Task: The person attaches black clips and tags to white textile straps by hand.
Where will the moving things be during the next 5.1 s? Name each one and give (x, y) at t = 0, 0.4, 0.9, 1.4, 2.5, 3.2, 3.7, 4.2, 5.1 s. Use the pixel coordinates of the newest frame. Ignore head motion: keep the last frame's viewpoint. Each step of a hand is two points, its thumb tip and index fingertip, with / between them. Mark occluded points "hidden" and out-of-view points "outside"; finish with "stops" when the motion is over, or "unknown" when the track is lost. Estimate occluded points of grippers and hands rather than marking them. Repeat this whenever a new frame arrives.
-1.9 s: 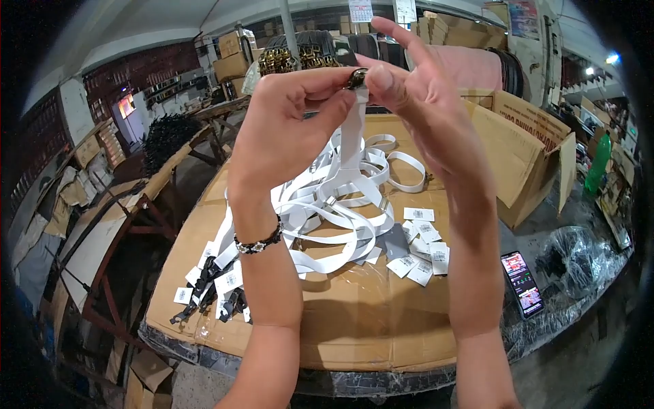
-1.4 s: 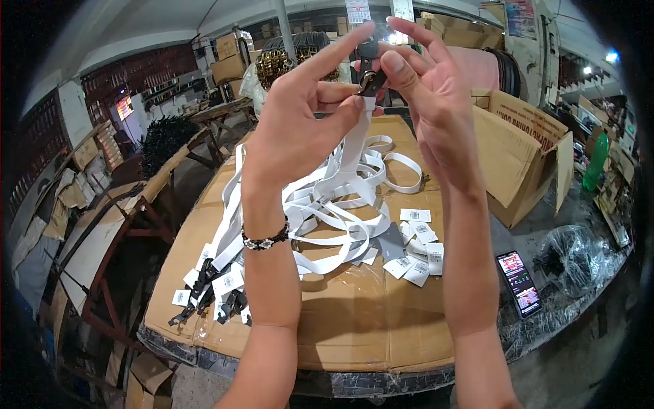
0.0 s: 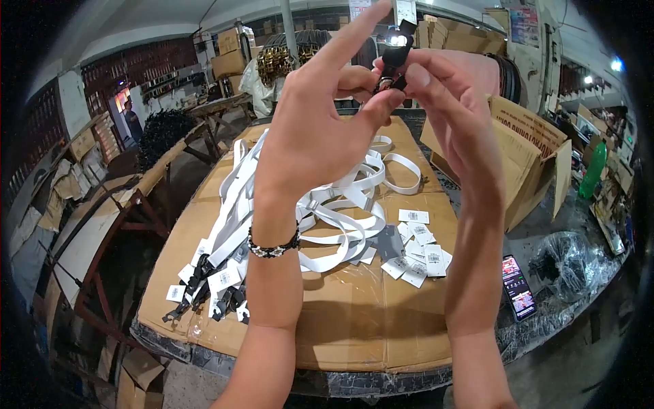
white textile strap with metal buckle: (360, 176) (355, 193) (346, 207) (362, 209) (356, 214) (340, 207) (355, 200) (360, 190) (360, 193)
black plastic hanger clip: (399, 48) (416, 60) (425, 69) (438, 74) (442, 64) (411, 59) (425, 71) (414, 78) (446, 71)
left hand: (397, 91)/(387, 24) (399, 92)/(391, 74) (403, 98)/(388, 85) (416, 104)/(407, 84) (418, 92)/(400, 89) (383, 88)/(373, 81) (402, 97)/(396, 88) (397, 98)/(392, 86) (426, 96)/(417, 73)
right hand: (405, 74)/(391, 62) (417, 71)/(401, 61) (422, 80)/(410, 58) (426, 85)/(421, 64) (441, 74)/(428, 57) (421, 67)/(409, 49) (435, 71)/(418, 57) (425, 75)/(411, 65) (459, 69)/(438, 62)

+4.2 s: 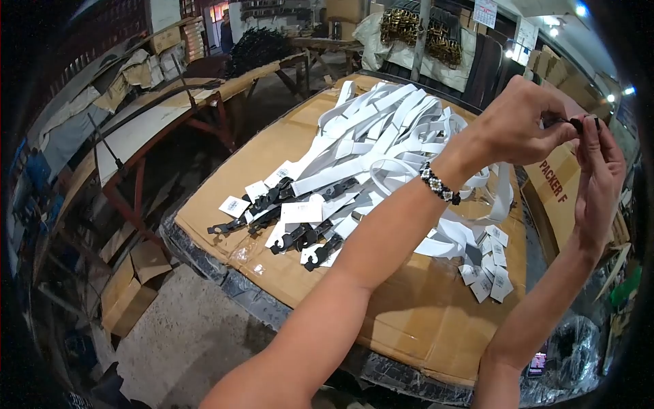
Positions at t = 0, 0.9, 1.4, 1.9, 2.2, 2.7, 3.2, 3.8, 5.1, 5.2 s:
white textile strap with metal buckle: (503, 192) (530, 202) (535, 206) (528, 210) (528, 214) (517, 204) (522, 202) (525, 209) (543, 206) (538, 205)
black plastic hanger clip: (578, 124) (620, 150) (622, 155) (615, 147) (608, 155) (581, 169) (583, 169) (580, 145) (604, 133) (605, 130)
left hand: (571, 136)/(567, 121) (597, 154)/(600, 133) (593, 143)/(608, 131) (590, 144)/(593, 130) (591, 156)/(587, 142) (568, 167)/(562, 160) (567, 168)/(564, 160) (571, 141)/(561, 150) (579, 121)/(575, 143) (579, 123)/(576, 144)
right hand: (588, 129)/(580, 111) (629, 157)/(616, 137) (614, 159)/(621, 140) (603, 139)/(606, 140) (599, 156)/(601, 148) (581, 178)/(579, 159) (579, 179)/(579, 161) (576, 148)/(571, 139) (596, 134)/(593, 133) (597, 135)/(592, 130)

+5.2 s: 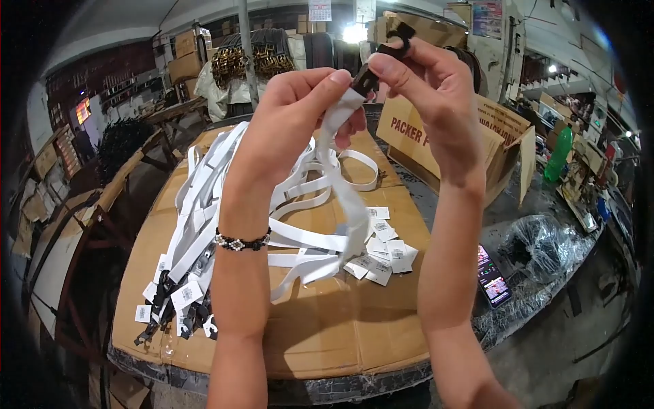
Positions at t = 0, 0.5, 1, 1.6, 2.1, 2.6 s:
white textile strap with metal buckle: (342, 186) (301, 192) (307, 197) (327, 204) (319, 209) (326, 212)
black plastic hanger clip: (388, 51) (377, 45) (372, 48) (407, 58) (408, 53) (417, 62)
left hand: (346, 72)/(363, 94) (343, 66)/(362, 96) (348, 77)/(359, 101) (373, 83)/(364, 106) (380, 93)/(361, 84) (386, 113)/(379, 90)
right hand: (375, 66)/(374, 65) (357, 72)/(352, 60) (352, 73)/(346, 62) (399, 73)/(374, 62) (401, 63)/(386, 55) (413, 77)/(390, 68)

